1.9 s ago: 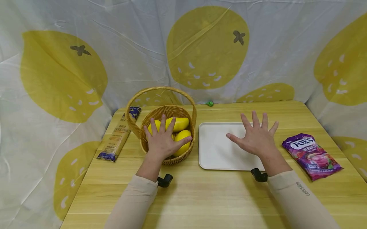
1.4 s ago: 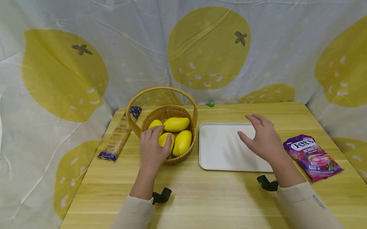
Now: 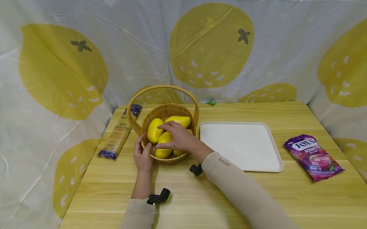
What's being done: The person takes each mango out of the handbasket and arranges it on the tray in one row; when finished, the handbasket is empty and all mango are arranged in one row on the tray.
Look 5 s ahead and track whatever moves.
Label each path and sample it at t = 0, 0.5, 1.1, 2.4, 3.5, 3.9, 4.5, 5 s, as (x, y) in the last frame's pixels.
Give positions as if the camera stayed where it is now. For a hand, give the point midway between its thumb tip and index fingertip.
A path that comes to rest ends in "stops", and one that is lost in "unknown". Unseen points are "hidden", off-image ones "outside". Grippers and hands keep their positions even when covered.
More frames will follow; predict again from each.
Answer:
yellow mango: (164, 145) (163, 145) (164, 145) (163, 146) (163, 134) (170, 139) (182, 143) (199, 150)
right hand: (153, 137) (153, 140) (154, 143) (155, 147) (157, 135) (165, 139) (175, 144) (189, 142)

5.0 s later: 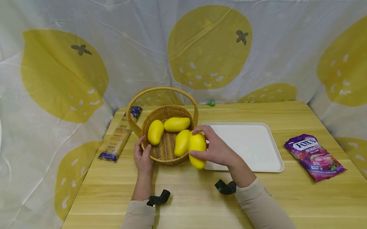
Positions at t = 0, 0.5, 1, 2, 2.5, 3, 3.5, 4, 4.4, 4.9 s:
yellow mango: (197, 150) (217, 132) (215, 133) (208, 140) (207, 140) (208, 140) (208, 141) (208, 141) (205, 135) (205, 135)
right hand: (188, 143) (211, 121) (208, 123) (206, 131) (206, 132) (206, 132) (207, 132) (207, 132) (207, 129) (182, 135)

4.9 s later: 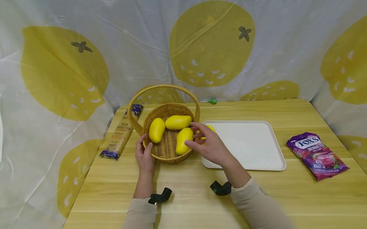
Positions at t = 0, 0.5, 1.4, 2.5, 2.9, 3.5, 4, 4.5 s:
yellow mango: (157, 130) (157, 130) (156, 130) (158, 130) (158, 130) (158, 130) (156, 124) (166, 126)
right hand: (183, 134) (152, 128) (147, 125) (149, 127) (151, 128) (150, 127) (148, 122) (159, 125)

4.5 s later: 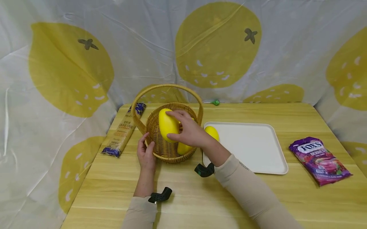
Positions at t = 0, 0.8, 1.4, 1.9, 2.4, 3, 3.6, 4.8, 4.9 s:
yellow mango: (169, 125) (201, 150) (221, 138) (227, 137) (229, 140) (230, 142) (231, 142) (229, 136) (229, 136)
right hand: (162, 124) (194, 148) (217, 133) (222, 132) (225, 135) (224, 137) (225, 137) (223, 133) (218, 135)

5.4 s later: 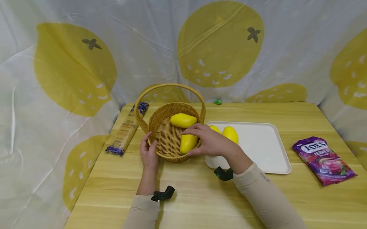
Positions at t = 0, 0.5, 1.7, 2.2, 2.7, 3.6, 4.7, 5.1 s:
yellow mango: (188, 142) (186, 142) (186, 143) (186, 144) (186, 144) (182, 139) (182, 137) (188, 141)
right hand: (181, 145) (178, 142) (179, 146) (180, 147) (181, 148) (175, 141) (175, 139) (180, 142)

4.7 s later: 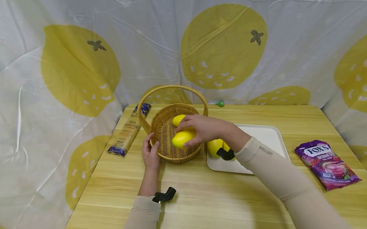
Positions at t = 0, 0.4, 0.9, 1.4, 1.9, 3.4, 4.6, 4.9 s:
yellow mango: (184, 139) (190, 143) (205, 155) (223, 163) (248, 142) (254, 139) (249, 145) (249, 145)
right hand: (177, 141) (182, 144) (196, 154) (221, 164) (245, 138) (248, 128) (243, 133) (243, 133)

